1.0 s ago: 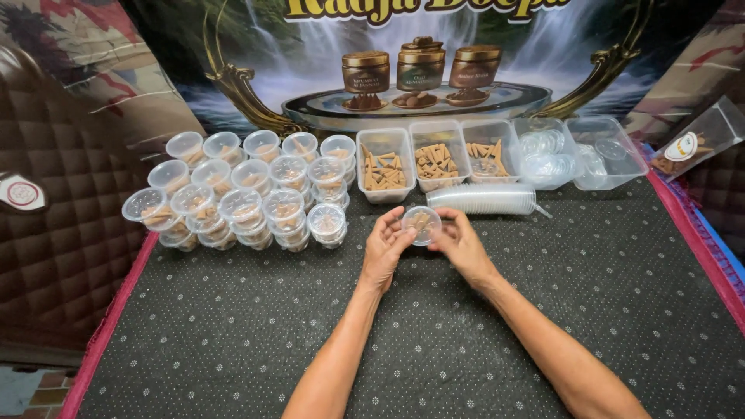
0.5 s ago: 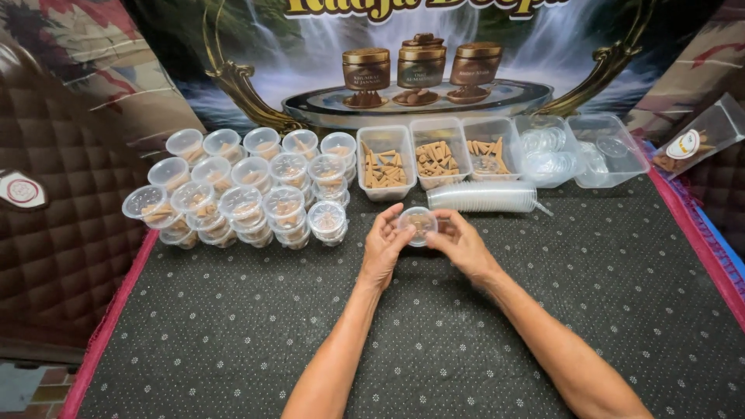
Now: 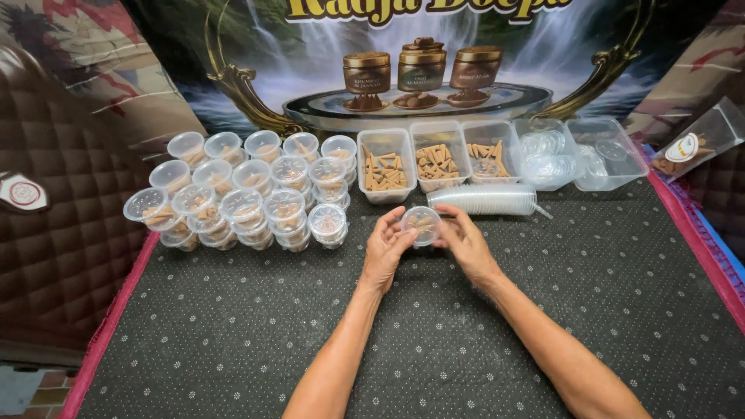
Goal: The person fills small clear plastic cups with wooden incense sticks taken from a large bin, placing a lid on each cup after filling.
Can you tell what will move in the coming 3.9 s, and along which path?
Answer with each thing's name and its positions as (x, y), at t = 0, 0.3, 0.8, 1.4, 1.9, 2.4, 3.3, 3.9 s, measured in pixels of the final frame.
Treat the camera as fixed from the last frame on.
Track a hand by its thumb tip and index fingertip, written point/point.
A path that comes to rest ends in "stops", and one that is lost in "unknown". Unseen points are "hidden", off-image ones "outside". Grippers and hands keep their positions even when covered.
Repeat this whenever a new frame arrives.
left hand: (420, 232)/(403, 207) (418, 232)/(402, 207) (418, 231)/(402, 208) (419, 231)/(402, 208) (419, 231)/(403, 207) (419, 231)/(404, 209) (420, 251)/(412, 232) (416, 254)/(409, 237)
right hand: (436, 224)/(435, 204) (434, 225)/(429, 210) (422, 245)/(434, 216) (432, 229)/(433, 210) (426, 236)/(432, 215) (432, 232)/(432, 212) (427, 248)/(431, 228) (425, 252)/(427, 237)

